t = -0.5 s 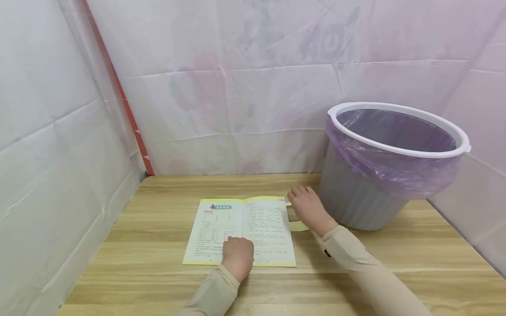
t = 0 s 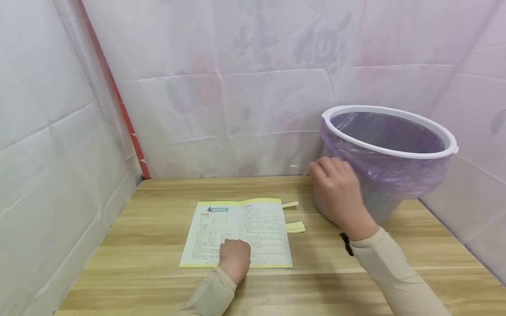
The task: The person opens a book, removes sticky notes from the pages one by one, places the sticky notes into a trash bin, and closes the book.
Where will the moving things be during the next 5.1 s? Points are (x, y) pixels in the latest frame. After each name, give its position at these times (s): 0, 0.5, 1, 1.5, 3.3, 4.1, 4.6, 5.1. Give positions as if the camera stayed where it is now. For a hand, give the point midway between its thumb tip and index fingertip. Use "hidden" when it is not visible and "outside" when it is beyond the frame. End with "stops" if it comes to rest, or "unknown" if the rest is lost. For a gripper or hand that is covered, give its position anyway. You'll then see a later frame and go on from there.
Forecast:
narrow pink sticky strip: (299, 166) (380, 136) hidden hidden hidden hidden hidden hidden
left hand: (251, 260) (250, 261) (250, 261) (249, 260) (299, 279) (253, 255) (250, 262) (252, 261)
right hand: (327, 167) (407, 136) (415, 143) (316, 195) (281, 225) (284, 259) (284, 249) (269, 234)

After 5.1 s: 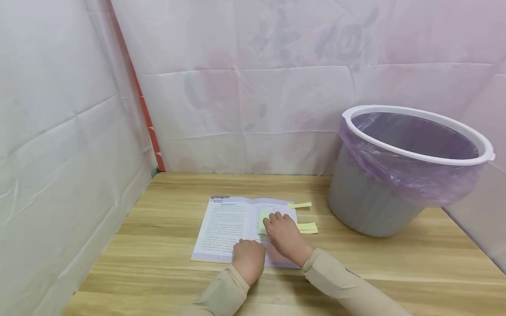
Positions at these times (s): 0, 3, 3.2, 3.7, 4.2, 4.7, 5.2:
pink square sticky note: (275, 251) (275, 251) (275, 251) (276, 242) (279, 241) stops
right hand: (281, 235) (407, 147) (325, 202) (288, 261) (284, 261) (284, 259) (280, 260)

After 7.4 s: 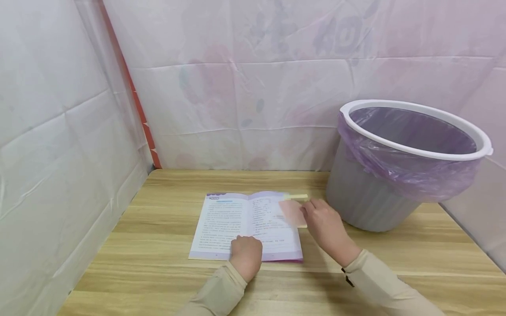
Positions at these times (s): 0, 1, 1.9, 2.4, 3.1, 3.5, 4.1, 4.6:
pink square sticky note: (293, 212) (403, 142) hidden hidden hidden hidden hidden hidden
narrow yellow sticky strip: (297, 197) (297, 197) (297, 197) (292, 200) (290, 199) (293, 195) (311, 159) (413, 123)
right hand: (314, 212) (433, 138) (331, 182) (305, 203) (303, 200) (306, 194) (334, 163) (444, 125)

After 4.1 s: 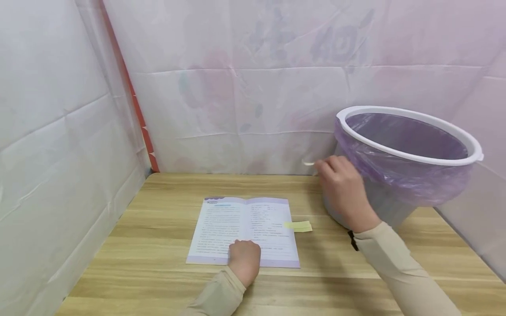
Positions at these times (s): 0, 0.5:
narrow yellow sticky strip: (309, 163) (407, 128)
right hand: (331, 167) (436, 131)

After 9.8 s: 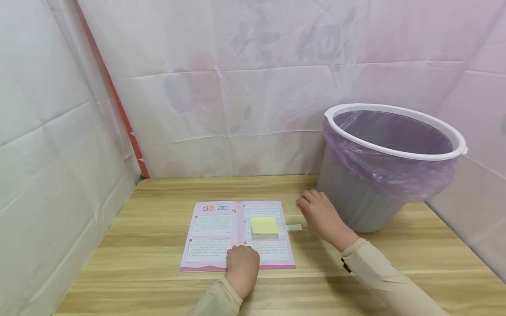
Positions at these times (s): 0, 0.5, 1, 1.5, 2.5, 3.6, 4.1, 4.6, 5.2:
yellow square sticky note: (264, 226) (264, 226) (264, 226) (259, 220) (266, 211) (386, 131) hidden hidden hidden
right hand: (309, 208) (418, 127) (334, 173) (275, 228) (287, 215) (418, 132) (298, 222) (298, 224) (293, 224)

